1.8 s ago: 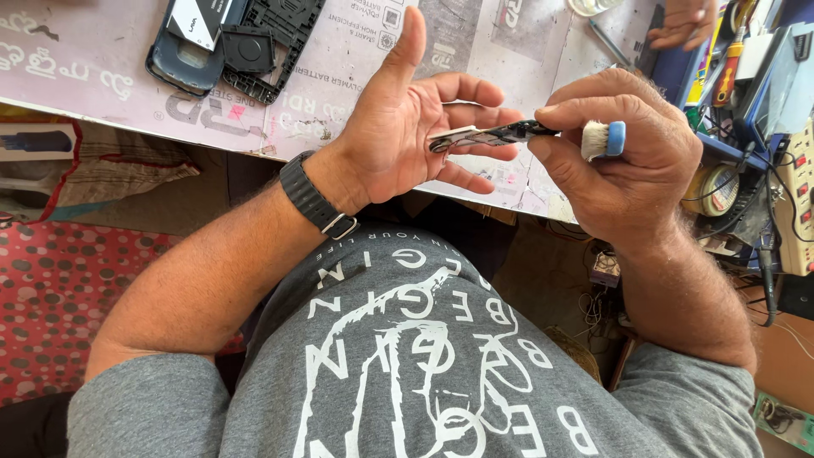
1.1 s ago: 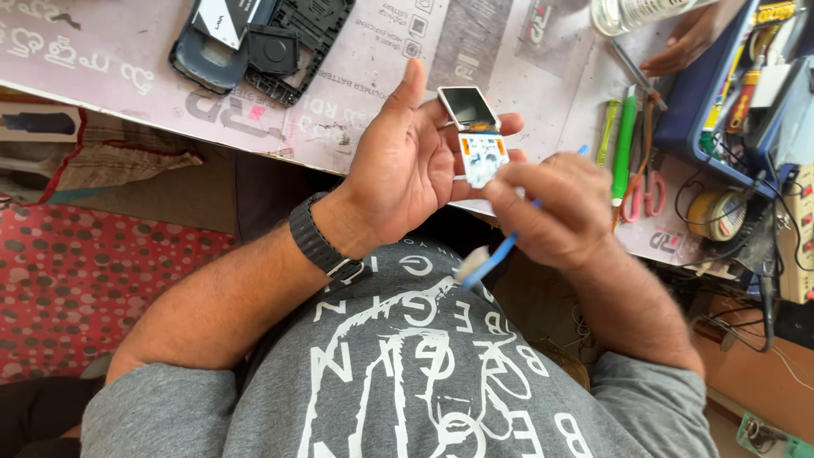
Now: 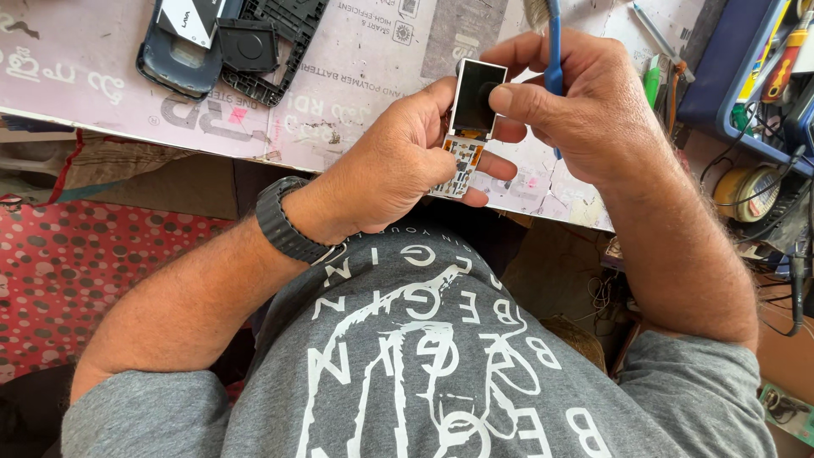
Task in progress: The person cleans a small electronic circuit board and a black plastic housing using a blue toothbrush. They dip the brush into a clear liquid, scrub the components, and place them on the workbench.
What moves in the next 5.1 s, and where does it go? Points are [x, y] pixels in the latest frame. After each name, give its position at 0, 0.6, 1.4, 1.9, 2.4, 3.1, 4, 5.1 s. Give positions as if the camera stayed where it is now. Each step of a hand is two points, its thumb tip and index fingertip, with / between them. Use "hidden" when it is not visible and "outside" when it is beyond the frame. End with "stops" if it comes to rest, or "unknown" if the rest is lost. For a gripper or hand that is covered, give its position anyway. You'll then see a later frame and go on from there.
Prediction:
small circuit board with screen: [468, 131] [479, 140] [488, 165] [490, 170] [489, 134] [494, 69] [471, 80] [471, 87]
blue toothbrush: [555, 70] [590, 90] [604, 207] [594, 224] [591, 92] [576, 111] hidden [581, 119]
left hand: [450, 165]/[502, 99] [458, 162]/[497, 96] [464, 161]/[501, 83] [472, 162]/[504, 92] [474, 162]/[509, 99] [490, 71]/[519, 22] [477, 53]/[514, 13] [460, 41]/[521, 23]
right hand: [501, 98]/[500, 65] [514, 125]/[533, 100] [520, 174]/[536, 164] [514, 184]/[530, 173] [508, 118]/[530, 78] [538, 113]/[544, 95] [506, 83]/[506, 85] [498, 105]/[552, 25]

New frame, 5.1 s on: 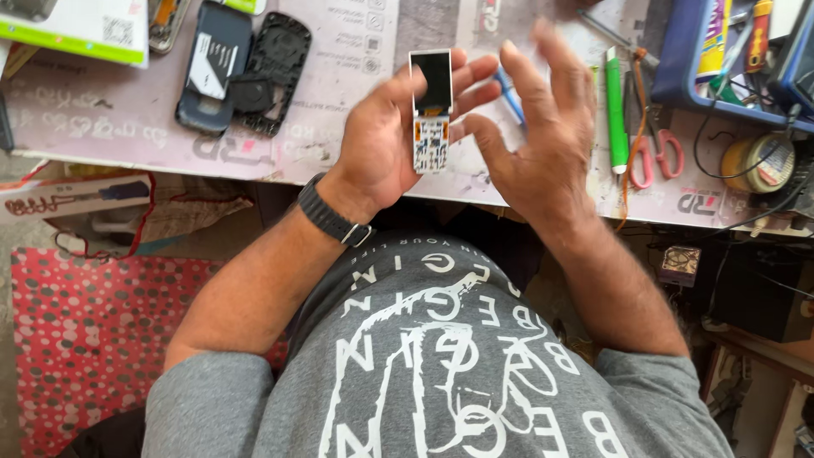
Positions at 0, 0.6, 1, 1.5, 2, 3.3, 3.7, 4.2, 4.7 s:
small circuit board with screen: [431, 112] [414, 96] [417, 99] [418, 104] [440, 93] [440, 109] stops
black plastic phone housing: [272, 76] [272, 76] [272, 76] [272, 76] [272, 76] [305, 75] [300, 78] [372, 68] [385, 85]
left hand: [410, 77]/[463, 55] [343, 49]/[445, 53] [347, 52]/[444, 34] [354, 56]/[440, 63] [388, 61]/[469, 97] [284, 116]/[283, 105] [265, 117]/[269, 108] [282, 111]/[270, 96] [362, 62]/[400, 44]
right hand: [458, 123]/[491, 53] [424, 108]/[439, 73] [437, 167]/[447, 111] [447, 142]/[438, 128] [482, 90]/[476, 83] [350, 32]/[358, 14] [351, 40]/[363, 29] [423, 24]/[428, 18] [506, 83]/[528, 73]

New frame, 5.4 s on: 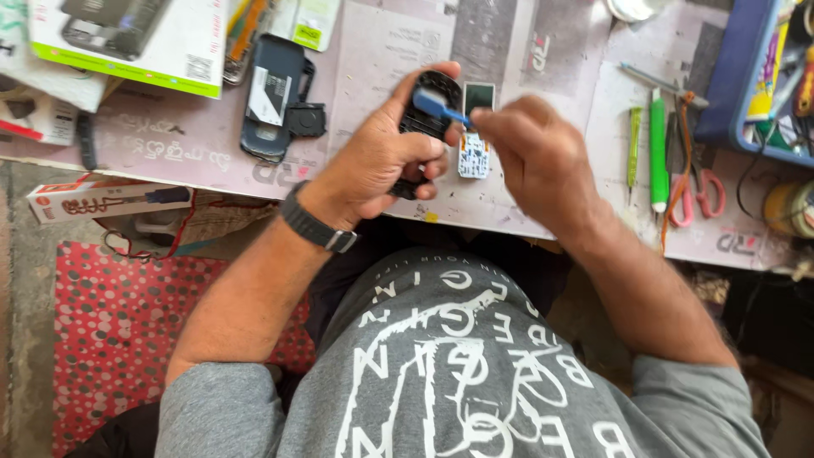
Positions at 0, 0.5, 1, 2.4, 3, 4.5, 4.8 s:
blue toothbrush: [468, 122] [480, 108] [470, 109] [491, 135] [501, 142] [447, 182] [452, 184]
black plastic phone housing: [424, 130] [420, 136] [414, 141] [429, 156] [439, 163] [400, 134] [395, 117]
left hand: [437, 152]/[450, 68] [439, 160]/[453, 76] [432, 166]/[443, 87] [441, 177]/[456, 104] [450, 182]/[472, 116] [377, 83]/[432, 113] [337, 72]/[412, 110]
right hand: [495, 122]/[488, 109] [499, 126]/[499, 116] [505, 124]/[503, 116] [493, 148]/[499, 131] [499, 150]/[504, 136] [463, 200]/[459, 184] [463, 192]/[466, 175]

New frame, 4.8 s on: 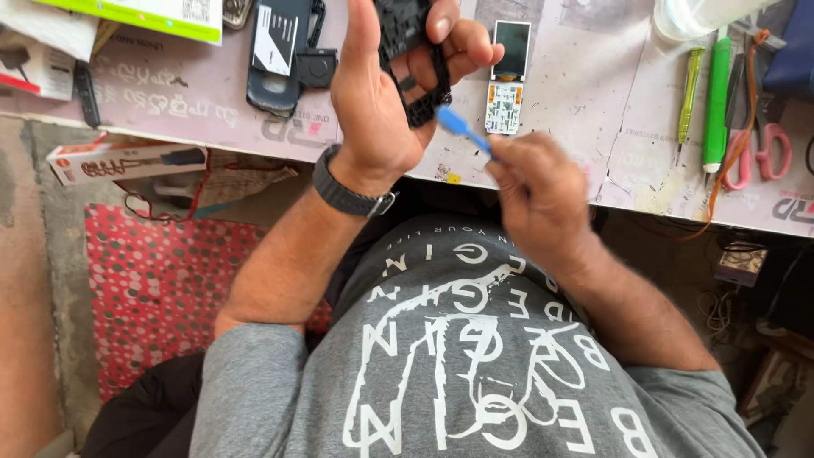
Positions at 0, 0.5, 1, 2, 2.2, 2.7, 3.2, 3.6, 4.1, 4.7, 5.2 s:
blue toothbrush: [478, 140] [474, 123] [468, 111] [479, 123] [480, 119] [464, 139] [485, 97] [503, 89] [527, 99] [483, 101] [546, 106]
black plastic phone housing: [412, 53] [375, 38] [385, 27] [393, 29] [395, 28] [402, 6] [392, 24] [387, 36] [378, 47] [428, 79] [437, 111]
left hand: [343, 1]/[433, 49] [304, 11]/[402, 16] [310, 7]/[410, 6] outside outside outside outside [313, 17]/[417, 9] [294, 21]/[400, 21] [377, 51]/[460, 70] [428, 75]/[469, 93]
right hand: [489, 151]/[494, 130] [482, 138]/[489, 117] [476, 139]/[487, 117] [488, 155]/[494, 132] [494, 159]/[495, 142] [491, 146]/[490, 132] [494, 133]/[501, 109] [504, 124]/[515, 96] [518, 121]/[531, 96] [498, 131]/[509, 107] [543, 125]/[552, 108]

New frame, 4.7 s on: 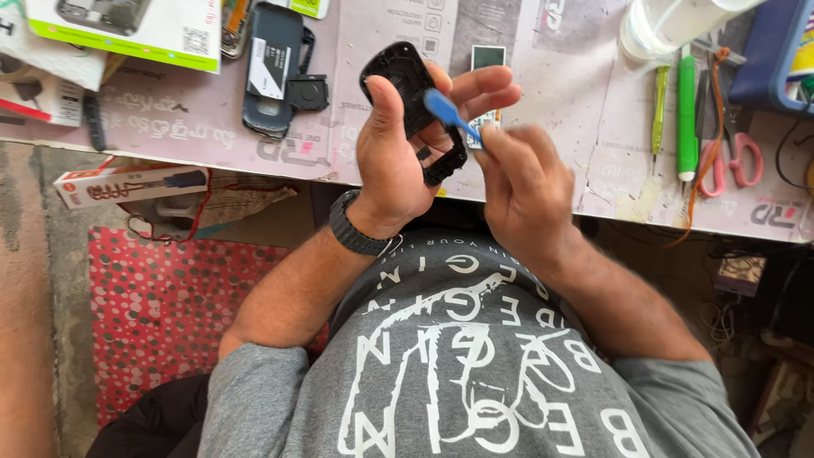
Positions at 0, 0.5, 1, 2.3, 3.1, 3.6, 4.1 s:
blue toothbrush: [468, 130] [528, 132] [516, 130] [518, 126] [477, 158] [480, 148] [475, 173]
black plastic phone housing: [413, 112] [426, 139] [430, 168] [444, 173] [431, 165] [440, 164] [445, 165]
left hand: [365, 90]/[444, 103] [415, 107]/[456, 122] [440, 173]/[461, 153] [450, 170]/[445, 137] [431, 165]/[445, 132] [444, 173]/[462, 134] [446, 170]/[467, 135]
right hand: [484, 156]/[491, 135] [527, 149]/[532, 135] [515, 145]/[520, 128] [484, 151]/[487, 119] [498, 169]/[496, 145] [516, 151]/[495, 135] [509, 159]/[491, 143]

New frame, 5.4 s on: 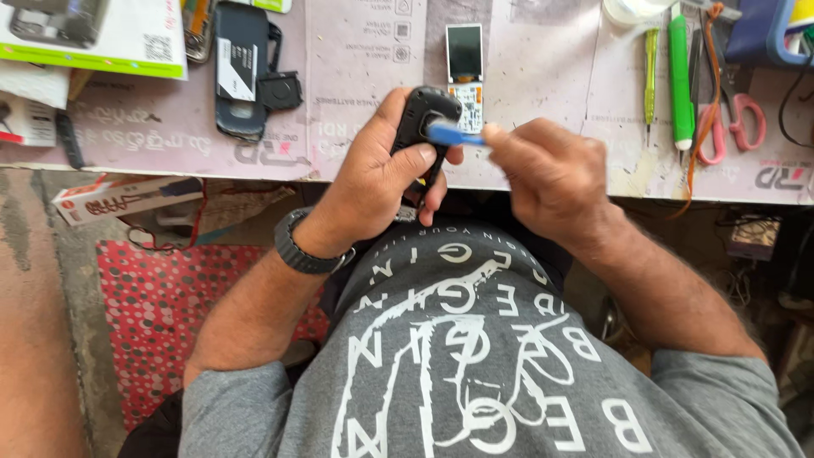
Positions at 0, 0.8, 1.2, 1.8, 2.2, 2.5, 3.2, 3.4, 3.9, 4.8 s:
blue toothbrush: [473, 139] [470, 119] [464, 113] [438, 132] [427, 176] [451, 124] [473, 92] [495, 88] [466, 115] [467, 136]
black plastic phone housing: [424, 142] [411, 143] [407, 162] [409, 142] [412, 133] [413, 123] [418, 124] [414, 135] [406, 126] [393, 107]
left hand: [427, 148]/[444, 110] [414, 159]/[434, 107] [369, 106]/[451, 121] [335, 80]/[441, 111] [325, 69]/[446, 97] [334, 58]/[454, 95] [394, 83]/[452, 87] [421, 120]/[453, 102] [402, 112]/[434, 89] [406, 89]/[421, 92]
right hand: [497, 138]/[485, 119] [484, 140]/[479, 104] [489, 127]/[474, 109] [470, 137]/[444, 121] [480, 157]/[447, 146] [470, 147]/[448, 134] [498, 121]/[491, 93] [508, 114]/[505, 84] [506, 120]/[491, 100] [478, 160]/[460, 149]

